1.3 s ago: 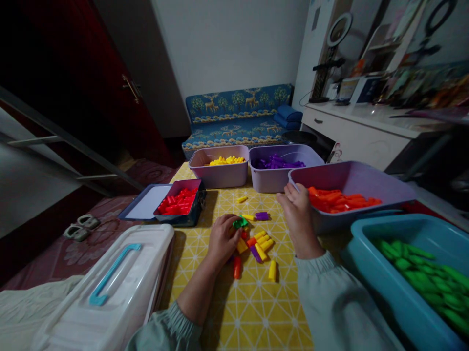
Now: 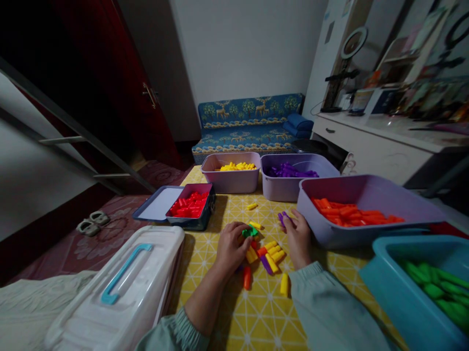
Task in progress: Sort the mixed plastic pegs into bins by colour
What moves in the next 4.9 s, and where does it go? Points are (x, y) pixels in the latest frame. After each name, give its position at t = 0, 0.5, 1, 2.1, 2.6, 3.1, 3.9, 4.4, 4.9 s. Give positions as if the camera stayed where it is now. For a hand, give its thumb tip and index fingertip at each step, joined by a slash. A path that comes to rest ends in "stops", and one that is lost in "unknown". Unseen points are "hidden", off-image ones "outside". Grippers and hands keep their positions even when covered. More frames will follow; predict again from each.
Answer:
bunch of green pegs: (250, 232) (250, 231) (250, 228) (258, 220) (428, 187) hidden hidden hidden hidden
pair of purple pegs: (283, 218) (281, 215) (266, 222) hidden (267, 226) (267, 226) (268, 230) (270, 224) (266, 224)
bunch of purple pegs: hidden hidden (239, 265) (239, 265) (239, 265) (239, 265) (238, 264) (246, 224) (249, 228)
left hand: (250, 237)/(252, 230) (251, 237)/(251, 227) (248, 234)/(250, 223) (244, 235)/(247, 222) (244, 233)/(248, 227) (244, 232)/(247, 228) (236, 274)/(244, 263) (247, 227)/(240, 225) (248, 228)/(243, 224)
right hand: (283, 216)/(287, 209) (281, 216)/(282, 212) (264, 225)/(264, 218) (256, 226)/(260, 224) (410, 194)/(415, 194) unknown

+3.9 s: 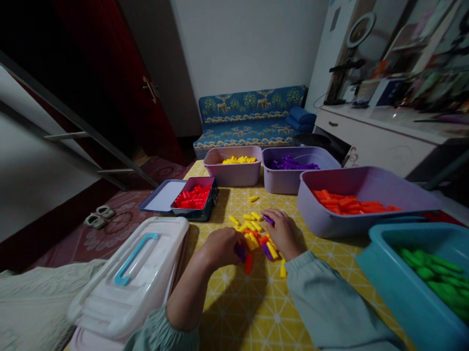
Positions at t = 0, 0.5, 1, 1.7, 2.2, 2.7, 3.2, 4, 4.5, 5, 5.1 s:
bunch of purple pegs: (240, 252) (248, 215) (251, 218) (253, 219) (254, 221) (258, 223) (256, 223) (253, 217) (258, 214) hidden hidden
left hand: (238, 260)/(246, 250) (249, 217)/(242, 216) (250, 218)/(245, 215) (253, 222)/(247, 216) (254, 227)/(250, 219) (256, 229)/(255, 222) (256, 227)/(254, 223) (250, 220)/(250, 215) (258, 231)/(257, 220) stops
right hand: (269, 222)/(260, 213) (272, 210)/(269, 208) unknown

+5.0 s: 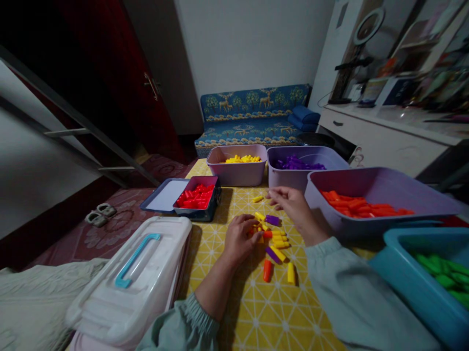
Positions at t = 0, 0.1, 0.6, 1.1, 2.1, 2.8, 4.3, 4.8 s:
bunch of yellow pegs: hidden hidden hidden hidden hidden (255, 223) (252, 218) (242, 206)
orange peg: hidden hidden hidden hidden (267, 235) (255, 215) (262, 233) (262, 233)
left hand: (262, 233)/(261, 224) (262, 233)/(261, 224) (260, 231)/(261, 225) (259, 230)/(260, 225) (258, 229)/(260, 226) (259, 226)/(256, 220) (249, 220)/(247, 215) (241, 208)/(235, 202)
right hand: (271, 191)/(269, 191) (269, 210)/(269, 206) (277, 213)/(273, 211) (269, 217)/(267, 211) (277, 231)/(277, 223) (257, 229)/(258, 223) (273, 214)/(273, 214) (270, 217)/(269, 219)

